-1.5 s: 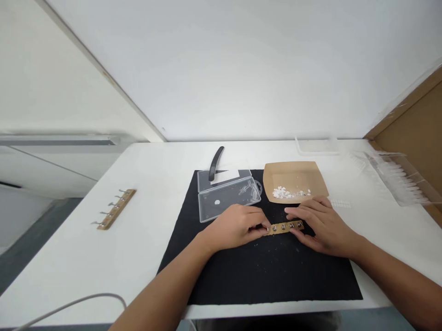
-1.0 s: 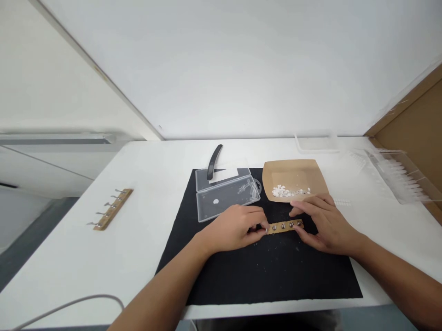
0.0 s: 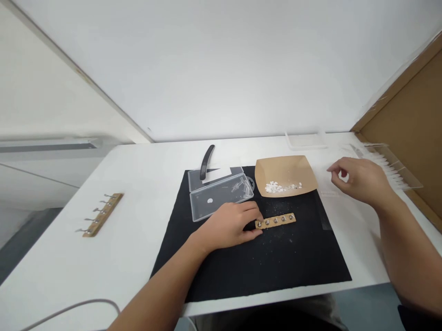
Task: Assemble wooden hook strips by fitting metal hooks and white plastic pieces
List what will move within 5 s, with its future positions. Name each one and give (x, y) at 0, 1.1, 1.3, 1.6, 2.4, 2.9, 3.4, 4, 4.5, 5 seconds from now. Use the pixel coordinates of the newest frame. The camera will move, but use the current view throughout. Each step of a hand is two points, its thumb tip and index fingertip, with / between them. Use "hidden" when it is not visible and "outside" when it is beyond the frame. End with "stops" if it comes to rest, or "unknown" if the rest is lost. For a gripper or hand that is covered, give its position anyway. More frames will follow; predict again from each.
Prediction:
wooden strip with five metal studs: (276, 222) (276, 221) (276, 221) (275, 221) (276, 221) (280, 222) (276, 227) (274, 231) stops
small white plastic tip: hidden hidden hidden hidden hidden (327, 174) (276, 226) (268, 230) stops
left hand: (259, 229)/(260, 222) (259, 229)/(260, 225) (258, 230)/(260, 225) (258, 230)/(259, 225) (261, 232)/(260, 223) (268, 236)/(262, 224) (269, 239)/(267, 230) (270, 235)/(269, 235) stops
right hand: (336, 173)/(333, 173) (321, 192)/(322, 191) (321, 193)/(321, 192) (320, 192)/(321, 194) (323, 187)/(323, 190) (331, 175)/(331, 177) (281, 226)/(279, 226) (277, 232)/(274, 234) (275, 232)/(275, 233) (273, 231)/(274, 233)

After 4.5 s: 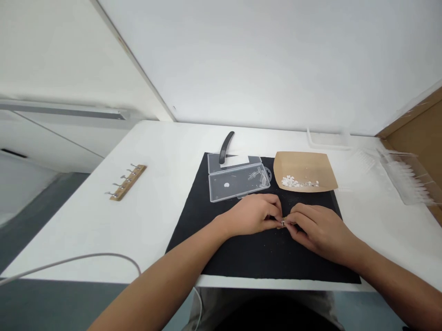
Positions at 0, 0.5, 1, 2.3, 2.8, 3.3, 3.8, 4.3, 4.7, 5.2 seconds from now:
wooden strip with five metal studs: (286, 223) (285, 223) (284, 223) (293, 220) stops
right hand: (290, 224)/(288, 225) (287, 223)/(288, 224) (287, 224)/(289, 226) (310, 214)/(303, 210) (362, 187)/(365, 188) (341, 192)/(339, 189) (337, 191)/(333, 186) (338, 188)/(335, 189) (341, 186)/(339, 187) (340, 183)/(337, 186)

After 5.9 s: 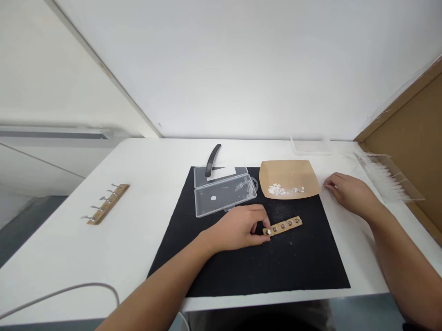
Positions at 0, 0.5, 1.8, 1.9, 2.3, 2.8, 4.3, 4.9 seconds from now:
small white plastic tip: hidden (332, 183) (286, 225) stops
left hand: (267, 240)/(268, 232) (274, 245)/(270, 228) (287, 227)/(285, 230) stops
right hand: (328, 185)/(327, 188) (336, 181)/(336, 185) (290, 226)/(292, 225) (291, 226)/(292, 226) (290, 225)/(291, 225) (291, 225)/(291, 226) (291, 229)/(288, 223) (291, 228)/(287, 223)

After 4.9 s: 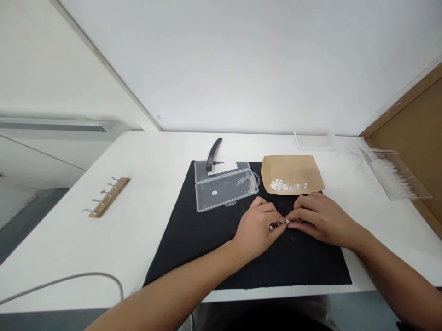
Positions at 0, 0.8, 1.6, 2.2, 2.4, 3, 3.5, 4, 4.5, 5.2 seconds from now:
small white plastic tip: hidden hidden hidden hidden hidden hidden hidden hidden (328, 174) (293, 217)
left hand: (288, 223)/(286, 226) (289, 224)/(287, 224) (288, 224)/(287, 224) (288, 224)/(287, 225) (288, 225)/(287, 225) (288, 225)/(286, 225) (289, 225)/(286, 225) (288, 225)/(286, 225) (291, 229)/(287, 222) (293, 222)/(293, 217)
right hand: (293, 224)/(289, 219) (332, 185)/(333, 184) (331, 184)/(328, 184) (328, 182)/(325, 184) (327, 182)/(326, 184) (329, 184)/(329, 185) (330, 184)/(326, 185) (329, 186)/(325, 186) (333, 180)/(330, 175) (299, 216)/(296, 216)

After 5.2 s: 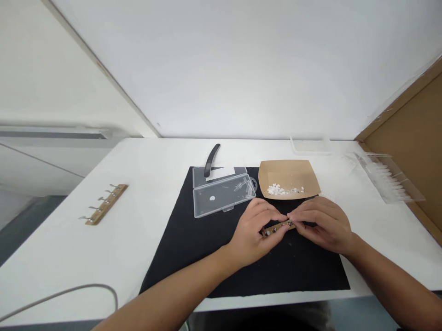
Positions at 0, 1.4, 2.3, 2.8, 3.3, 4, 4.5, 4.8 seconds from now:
small white plastic tip: (289, 222) (288, 224) (287, 224) (277, 228) stops
left hand: (289, 226)/(289, 222) (287, 228)/(289, 226) (282, 237)/(279, 231) (276, 229)/(275, 230) stops
right hand: (295, 220)/(292, 221) (293, 224)/(291, 225) (292, 223)/(291, 225) (284, 229)/(283, 230) (283, 229)/(283, 230) (282, 229)/(283, 230) stops

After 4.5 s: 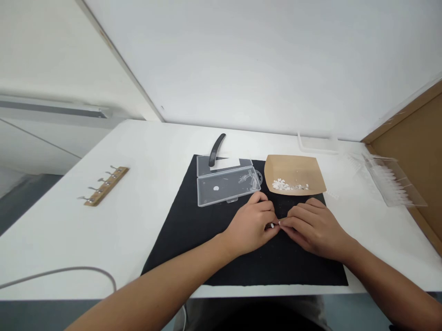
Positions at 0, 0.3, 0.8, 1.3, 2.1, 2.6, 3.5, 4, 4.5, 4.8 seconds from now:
wooden strip with five metal studs: (277, 224) (277, 224) (282, 222) (277, 224) (282, 224) (287, 222) stops
right hand: (286, 226)/(284, 226) (286, 226)/(284, 227) (289, 224)/(284, 227) (283, 226)/(284, 223) (280, 225)/(282, 221) (338, 180)/(341, 187) (328, 191)/(329, 192) (329, 190)/(330, 194) (333, 190)/(333, 193) (335, 189)/(335, 192)

